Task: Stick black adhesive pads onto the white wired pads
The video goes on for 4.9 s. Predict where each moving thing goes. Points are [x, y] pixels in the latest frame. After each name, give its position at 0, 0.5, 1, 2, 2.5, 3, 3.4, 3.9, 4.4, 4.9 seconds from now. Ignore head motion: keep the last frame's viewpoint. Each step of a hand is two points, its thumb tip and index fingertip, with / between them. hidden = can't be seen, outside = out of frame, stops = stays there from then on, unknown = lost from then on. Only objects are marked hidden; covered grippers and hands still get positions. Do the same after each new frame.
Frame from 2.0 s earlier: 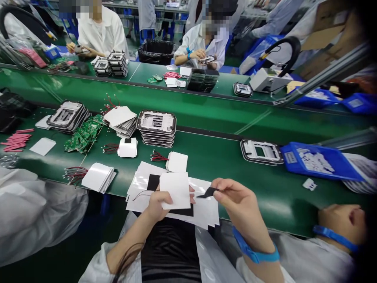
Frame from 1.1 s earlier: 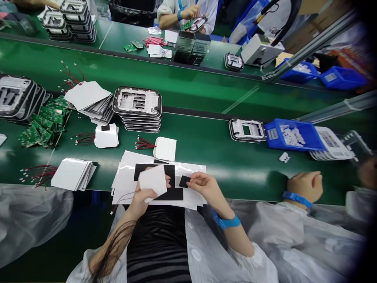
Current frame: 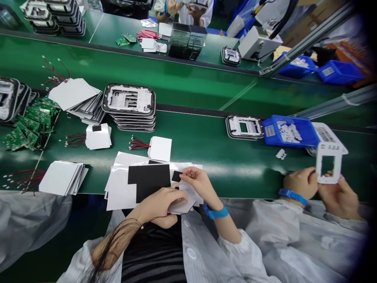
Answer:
white wired pad: [184, 200] [185, 195] [165, 196] [156, 209] [156, 208] [158, 206] [157, 200] [135, 189] [100, 160] [96, 140]
black adhesive pad: [177, 176] [177, 173] [191, 193] [156, 198] [156, 197] [157, 193] [157, 185] [129, 174] [100, 143] hidden
left hand: [169, 218]/[185, 208] [174, 209]/[188, 201] [161, 213]/[177, 183] [152, 200]/[162, 187] [153, 198]/[161, 189] [156, 194]/[162, 183] [153, 186]/[156, 181] [131, 170]/[132, 176] [93, 162]/[98, 157] unknown
right hand: [178, 176]/[182, 175] [181, 172]/[182, 173] [196, 187]/[216, 158] [166, 192]/[193, 177] [166, 193]/[196, 181] [168, 192]/[193, 185] [165, 181]/[179, 169] [125, 169]/[130, 172] [93, 139]/[97, 137] [90, 129]/[92, 123]

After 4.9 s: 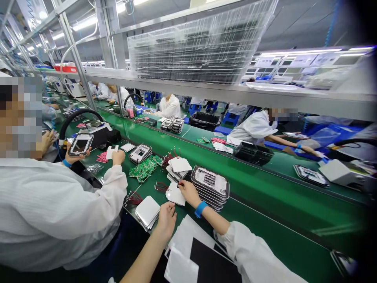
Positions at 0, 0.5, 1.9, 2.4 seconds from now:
right hand: [177, 184]/[178, 181] [174, 189]/[176, 184] [173, 191]/[175, 185] [173, 193]/[175, 186]

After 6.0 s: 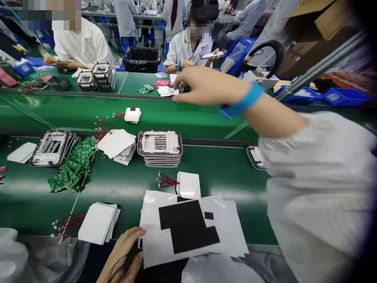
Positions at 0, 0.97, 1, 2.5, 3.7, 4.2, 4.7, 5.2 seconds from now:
bunch of white wired pads: [189, 184] [184, 184] [184, 184] [197, 222] [196, 220] [216, 257] [215, 257] [211, 253]
black adhesive pad: [209, 215] [209, 215] [209, 215] hidden [236, 220] [231, 260] [227, 258] [223, 253]
white wired pad: hidden hidden hidden hidden [199, 222] [224, 265] [223, 265] [219, 261]
right hand: [172, 104]/[173, 96] [188, 199]/[181, 179] [188, 199]/[181, 179] [204, 247]/[194, 223] [237, 223]/[238, 224] [240, 250]/[248, 231] [237, 251]/[259, 245] [232, 245]/[253, 241]

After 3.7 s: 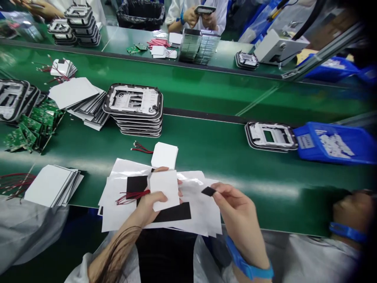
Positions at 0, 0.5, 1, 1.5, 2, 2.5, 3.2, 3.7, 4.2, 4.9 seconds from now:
bunch of white wired pads: [164, 189] [169, 224] [168, 224] [167, 220] [166, 221] [167, 220] [166, 213] [162, 211] [148, 206] [142, 197]
black adhesive pad: [209, 191] [181, 227] [176, 225] [172, 218] [171, 218] [172, 215] [170, 206] [166, 198] [163, 186] [134, 159]
white wired pad: [164, 189] [170, 229] [169, 230] [168, 226] [167, 227] [168, 226] [168, 218] [163, 215] [157, 205] [106, 146]
left hand: [169, 200]/[167, 167] [174, 243]/[176, 195] [171, 241]/[176, 204] [171, 229]/[174, 201] [171, 227]/[174, 201] [172, 220]/[174, 200] [170, 211]/[172, 192] [166, 205]/[167, 189] [151, 204]/[150, 179] [139, 192]/[145, 177]
right hand: [208, 193]/[210, 194] [194, 217]/[211, 196] [188, 217]/[221, 212] [184, 210]/[213, 207] [183, 213]/[212, 212] [182, 212]/[211, 213] [179, 201]/[204, 203] [175, 195]/[185, 195] [165, 185]/[162, 179] [102, 136]/[105, 137]

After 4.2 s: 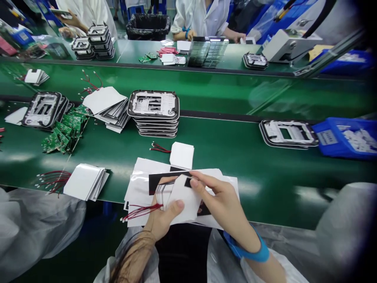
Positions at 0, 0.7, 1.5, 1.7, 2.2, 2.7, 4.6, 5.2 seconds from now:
bunch of white wired pads: [174, 201] [164, 195] [176, 192] [186, 191] [186, 189] [185, 189] [192, 218] [193, 219]
black adhesive pad: [188, 182] [156, 158] [132, 139] stops
white wired pad: [184, 200] [129, 147] stops
black adhesive pad: hidden hidden hidden hidden hidden [213, 207] [203, 211] [205, 214]
white wired pad: hidden [165, 195] [178, 193] [187, 192] [188, 190] [187, 190] [196, 223] [197, 225]
left hand: [182, 196]/[175, 176] [166, 187]/[167, 175] [178, 183]/[169, 170] [190, 183]/[178, 170] [192, 183]/[178, 168] [192, 182]/[178, 168] [194, 212]/[194, 195] [196, 213]/[194, 196]
right hand: [193, 179]/[187, 175] [125, 138]/[128, 139] [215, 200]/[208, 196] [216, 203]/[205, 199] [213, 202]/[212, 205] [222, 201]/[223, 209] [214, 204]/[240, 195] [217, 205]/[241, 196]

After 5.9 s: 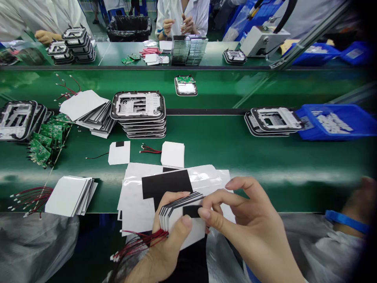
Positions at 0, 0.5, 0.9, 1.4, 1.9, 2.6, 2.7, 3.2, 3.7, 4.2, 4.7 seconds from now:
bunch of white wired pads: [183, 220] [183, 219] [182, 218] [181, 216] [179, 208] [160, 202] [159, 199] [158, 196] [158, 191] [184, 191] [185, 189]
black adhesive pad: [191, 211] [190, 210] [189, 209] [188, 207] [183, 197] [178, 154] [147, 144] [132, 144] [121, 144] stops
white wired pad: [187, 225] [187, 225] [186, 224] [184, 221] [182, 213] [178, 171] [150, 160] [118, 153] stops
left hand: [188, 213]/[184, 197] [186, 211]/[184, 197] [185, 210]/[183, 196] [187, 208]/[184, 193] [181, 198]/[178, 186] [160, 192]/[153, 175] [158, 191]/[152, 175] [157, 189]/[152, 174] [160, 182]/[152, 170] [187, 182]/[174, 169] [187, 181]/[175, 168]
right hand: [200, 203]/[228, 196] [201, 203]/[231, 201] [201, 202]/[232, 202] [200, 201]/[228, 199] [190, 191]/[200, 184] [169, 151]/[171, 162] [140, 140]/[145, 153] [107, 139]/[120, 149] [207, 191]/[204, 197] [212, 211]/[204, 209] [221, 213]/[223, 223]

